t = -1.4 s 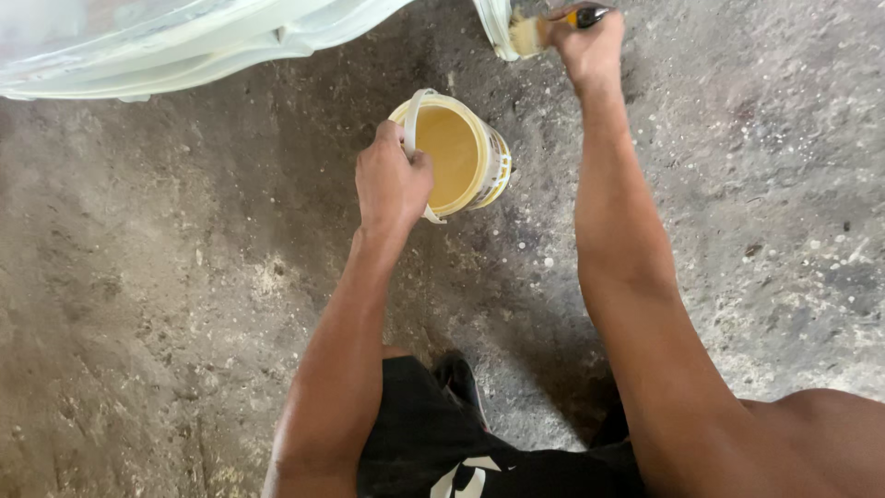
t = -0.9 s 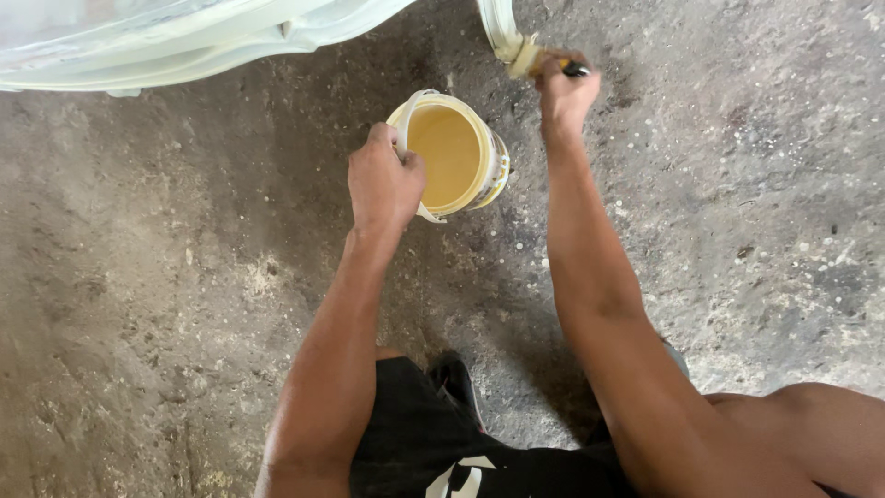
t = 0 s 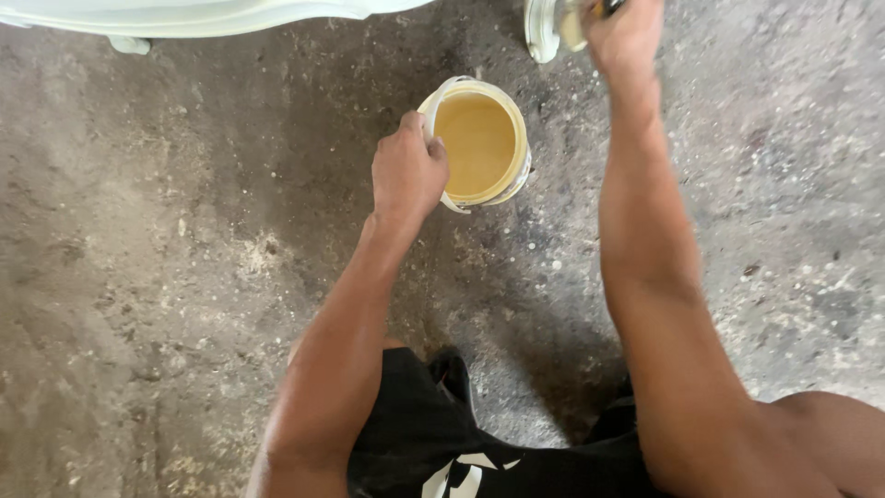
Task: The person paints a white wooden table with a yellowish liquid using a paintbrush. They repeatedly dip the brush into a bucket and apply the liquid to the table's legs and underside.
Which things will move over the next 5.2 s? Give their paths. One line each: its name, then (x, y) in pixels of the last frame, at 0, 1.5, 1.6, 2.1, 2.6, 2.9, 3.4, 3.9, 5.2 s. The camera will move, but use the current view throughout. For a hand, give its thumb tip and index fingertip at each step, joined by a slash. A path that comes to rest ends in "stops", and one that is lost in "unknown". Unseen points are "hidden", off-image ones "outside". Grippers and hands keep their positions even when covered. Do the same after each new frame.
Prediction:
small paint bucket with white handle: (476, 144) (435, 175) (434, 176) (426, 179) (425, 175) (426, 181) (435, 183) stops
paintbrush with orange and black handle: (588, 14) (526, 58) (528, 74) (507, 74) (522, 68) (542, 70) (631, 22) (643, 2) outside
left hand: (434, 140)/(421, 124) (418, 161)/(418, 166) (414, 162)/(414, 168) (403, 172)/(400, 173) (403, 166)/(402, 169) (402, 165)/(404, 176) (410, 156)/(410, 171) (414, 150)/(408, 169) (419, 143)/(417, 175)
right hand: (582, 14)/(589, 10) (518, 72)/(513, 61) (506, 84)/(504, 79) (501, 85)/(504, 70) (512, 69)/(501, 65) (529, 90)/(525, 83) (609, 42)/(622, 24) (650, 19)/outside outside

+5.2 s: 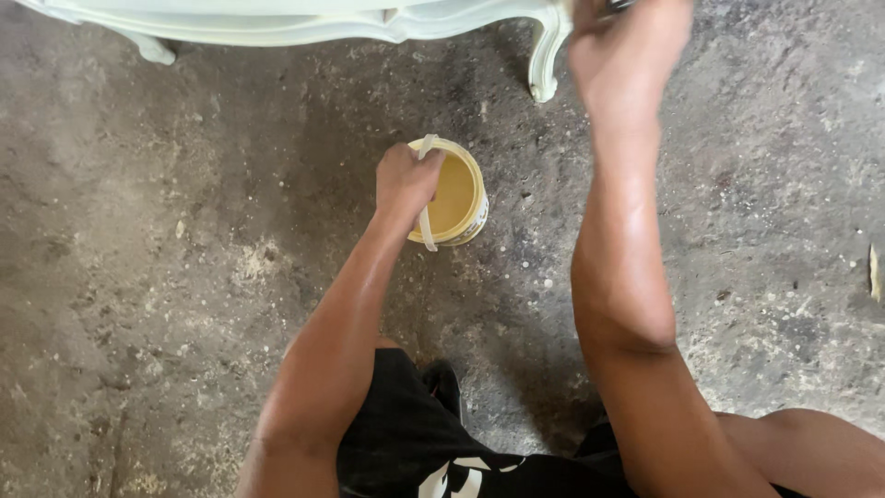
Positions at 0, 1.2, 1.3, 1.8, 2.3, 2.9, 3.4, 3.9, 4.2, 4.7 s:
small paint bucket with white handle: (444, 192) (454, 197) (453, 194) (448, 196) (453, 193) (450, 191) (439, 192) (430, 200) (430, 204) (424, 193)
paintbrush with orange and black handle: (606, 7) (557, 57) (679, 38) (683, 33) (640, 62) (537, 118) (569, 95) (408, 72) (331, 62) outside
left hand: (438, 153)/(433, 181) (431, 157)/(420, 177) (431, 156)/(420, 176) (424, 162)/(413, 178) (430, 160)/(414, 176) (431, 155)/(414, 171) (414, 169)/(402, 166) (409, 181)/(397, 171) (426, 171)/(420, 167) (452, 168)/(443, 169)
right hand: outside (570, 75)/(568, 72) (639, 50)/(638, 45) (660, 28)/(659, 29) (633, 79)/(634, 75) (533, 123)/(538, 113) (573, 104)/(575, 100) (423, 100)/(415, 86) (342, 86)/(332, 73) outside

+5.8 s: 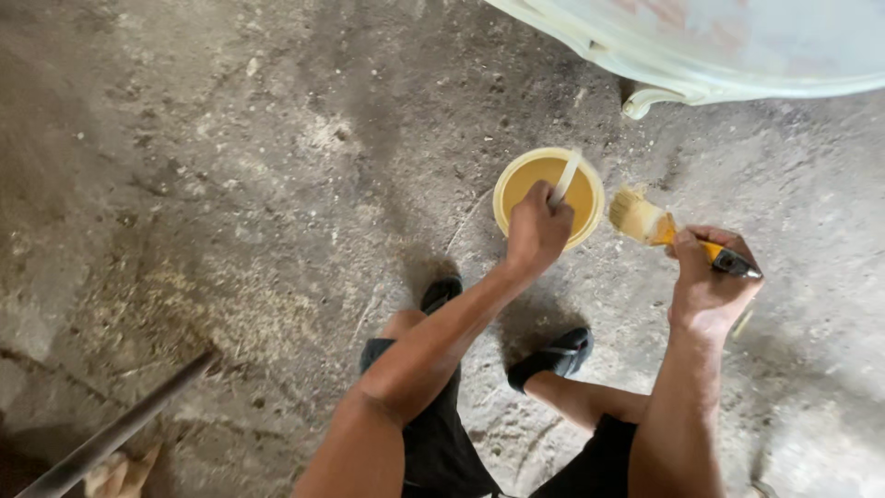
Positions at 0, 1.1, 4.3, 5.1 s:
small paint bucket with white handle: (549, 199) (279, 74) (328, 42) (328, 42)
paintbrush with orange and black handle: (678, 237) outside outside outside
left hand: (561, 201)/(554, 201) (242, 46)/(239, 45) outside outside
right hand: (685, 236)/(691, 234) outside outside outside

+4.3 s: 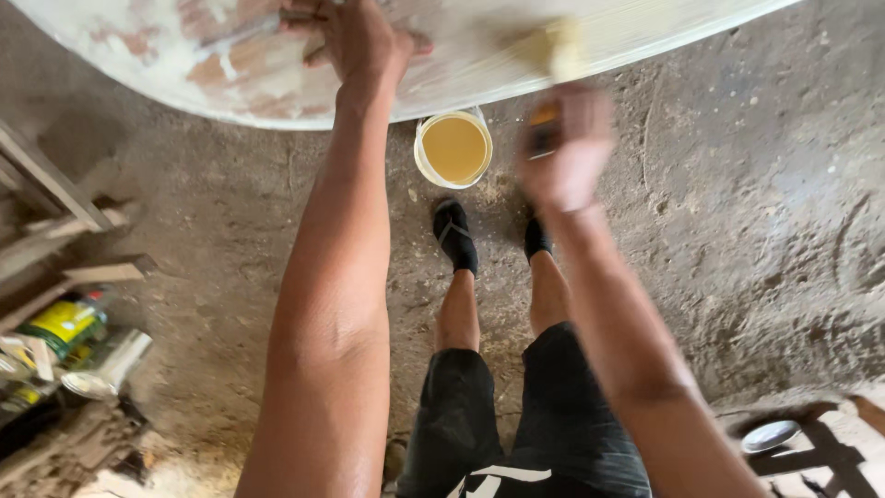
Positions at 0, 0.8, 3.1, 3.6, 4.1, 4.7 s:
paintbrush with orange and black handle: (553, 91) (432, 241) (789, 64) (562, 105) (559, 135) (556, 169)
left hand: (426, 26)/outside (468, 338)/(455, 326) (549, 278)/(544, 273) (542, 261)/(542, 257) (529, 275)/(527, 269) (508, 281)/(501, 280)
right hand: (559, 106)/(558, 94) (443, 257)/(440, 247) (826, 71)/(813, 60) (595, 101)/(592, 95) unknown

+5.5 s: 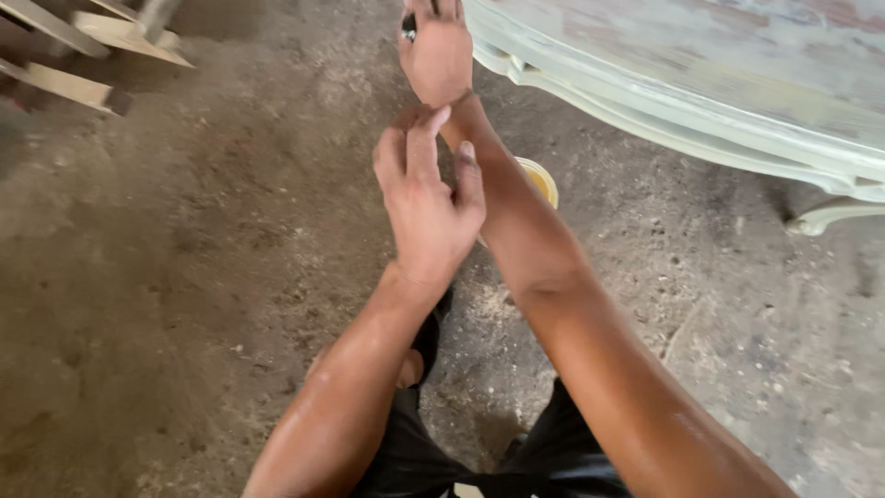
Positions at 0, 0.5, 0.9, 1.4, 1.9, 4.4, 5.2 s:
paintbrush with orange and black handle: (409, 25) (584, 80) (520, 48) (452, 13) (428, 11) hidden (615, 135)
left hand: (463, 149)/(441, 108) (424, 103)/(402, 66) (381, 119)/(335, 70) (434, 120)/(394, 63) (456, 112)/(422, 60) (435, 80)/(409, 42) (409, 102)/(381, 73)
right hand: (412, 24)/(420, 6) (570, 104)/(571, 85) unknown

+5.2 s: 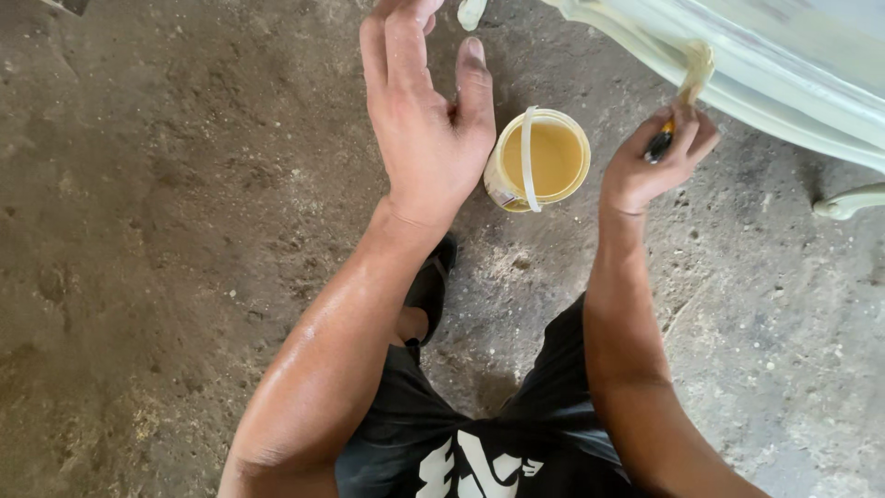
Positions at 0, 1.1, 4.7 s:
left hand: (467, 50)/(440, 8) (571, 119)/(549, 94) outside
right hand: (652, 102)/(650, 89) (534, 151)/(542, 140) outside

